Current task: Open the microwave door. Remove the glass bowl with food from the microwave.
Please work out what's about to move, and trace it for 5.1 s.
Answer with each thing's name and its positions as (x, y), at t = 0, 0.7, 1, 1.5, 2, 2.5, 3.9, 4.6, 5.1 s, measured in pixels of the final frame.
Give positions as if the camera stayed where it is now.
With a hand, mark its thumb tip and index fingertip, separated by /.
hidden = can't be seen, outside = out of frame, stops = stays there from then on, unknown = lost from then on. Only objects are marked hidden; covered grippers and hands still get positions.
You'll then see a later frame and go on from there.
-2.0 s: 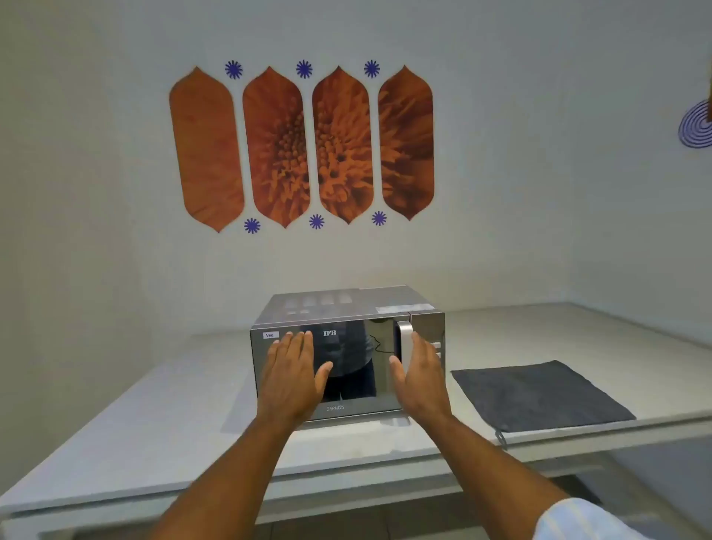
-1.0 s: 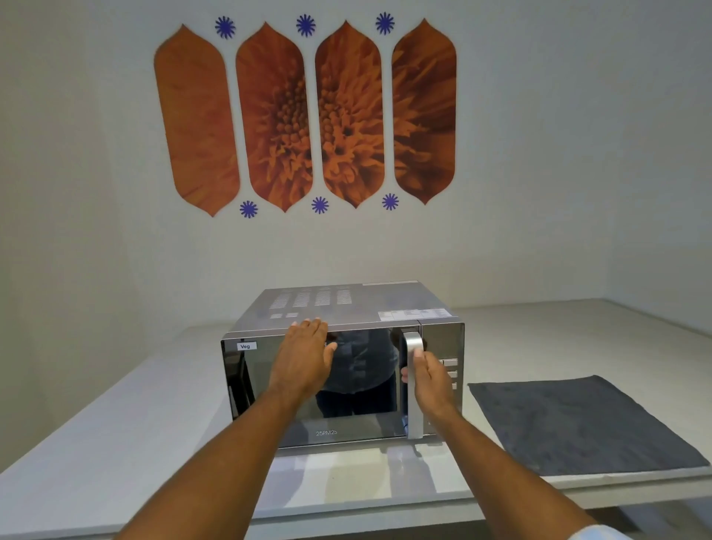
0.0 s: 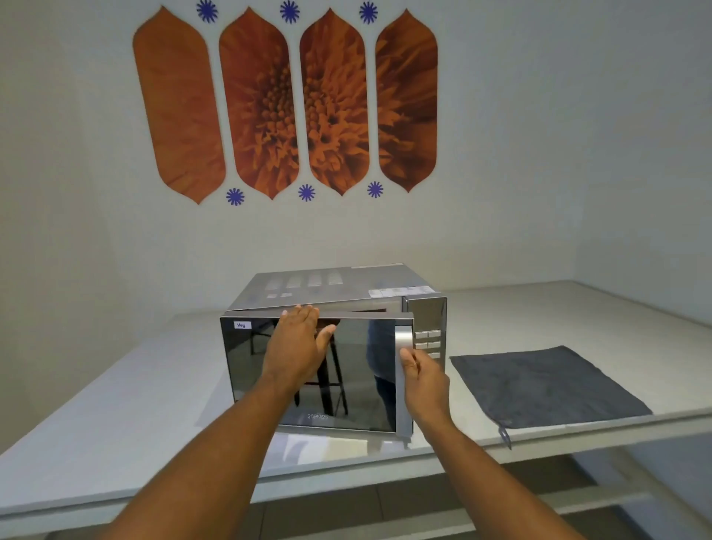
microwave door: (317, 374) (304, 396) (285, 415) (247, 434) (203, 444) (186, 429) stops
left hand: (331, 326)/(316, 311) (323, 340)/(298, 322) (298, 339)/(282, 337) (247, 353)/(216, 381) (185, 378)/(171, 380) (249, 365)/(234, 364) (306, 342)/(303, 340) (309, 341)/(315, 336) (305, 350)/(314, 342)
right hand: (404, 350)/(399, 359) (375, 414)/(402, 376) (335, 485)/(377, 417) outside/(254, 487) outside/(273, 469) (281, 512)/(311, 429) (343, 329)/(342, 328) (338, 333)/(332, 334) (346, 340)/(337, 338)

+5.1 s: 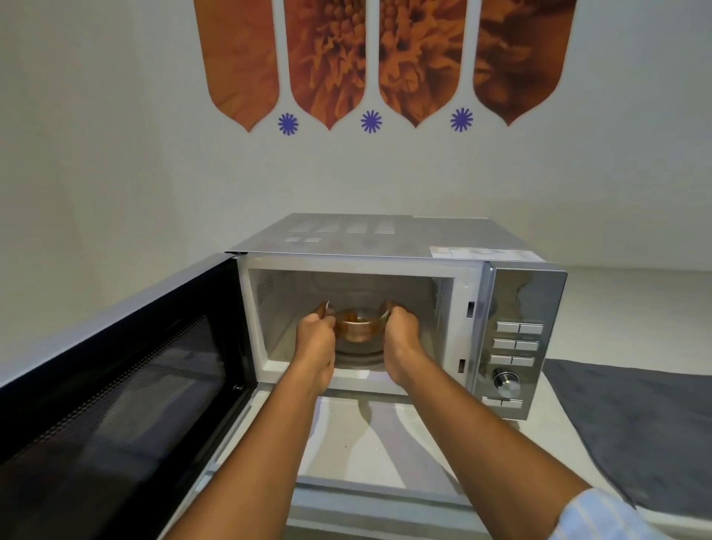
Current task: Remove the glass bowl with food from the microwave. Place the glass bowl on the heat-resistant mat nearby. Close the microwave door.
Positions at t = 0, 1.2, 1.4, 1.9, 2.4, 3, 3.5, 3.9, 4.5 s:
glass bowl with orange food: (357, 322) (471, 408) (539, 424) (682, 433) outside (708, 411) (711, 411) (704, 420) (704, 420)
left hand: (331, 319)/(343, 310) (426, 410)/(427, 377) (500, 410)/(499, 387) (639, 389)/(669, 402) (668, 366)/(695, 398) (666, 359)/(680, 380) (653, 382)/(681, 393) (611, 384)/(614, 399) (405, 346)/(448, 347)
right hand: (389, 314)/(378, 309) (530, 406)/(518, 383) (603, 431)/(594, 405) outside outside outside outside outside (626, 445)/(631, 408)

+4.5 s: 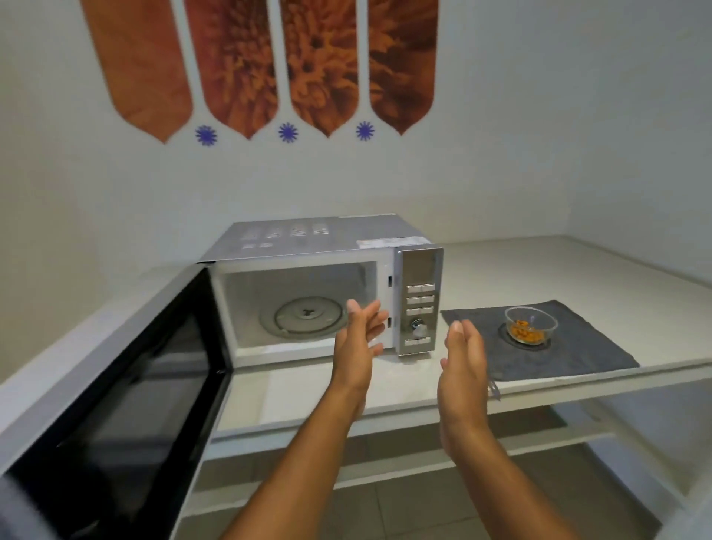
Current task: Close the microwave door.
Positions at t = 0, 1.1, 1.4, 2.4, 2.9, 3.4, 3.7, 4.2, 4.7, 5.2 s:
microwave door: (139, 401) (139, 401) (173, 406) (267, 368) (295, 346) (302, 333) (303, 327) (303, 320) stops
left hand: (355, 300)/(378, 302) outside/(6, 255) outside/(100, 315) (233, 321)/(258, 300) (309, 317)/(308, 269) (320, 298)/(325, 256) (332, 295)/(328, 249) (343, 285)/(328, 245) (343, 286)/(330, 247) (343, 287)/(330, 252)
right hand: (460, 324)/(467, 313) outside outside (266, 408)/(286, 363) (366, 348)/(365, 285) (402, 317)/(386, 259) (404, 299)/(386, 249) (373, 302)/(382, 244) stops

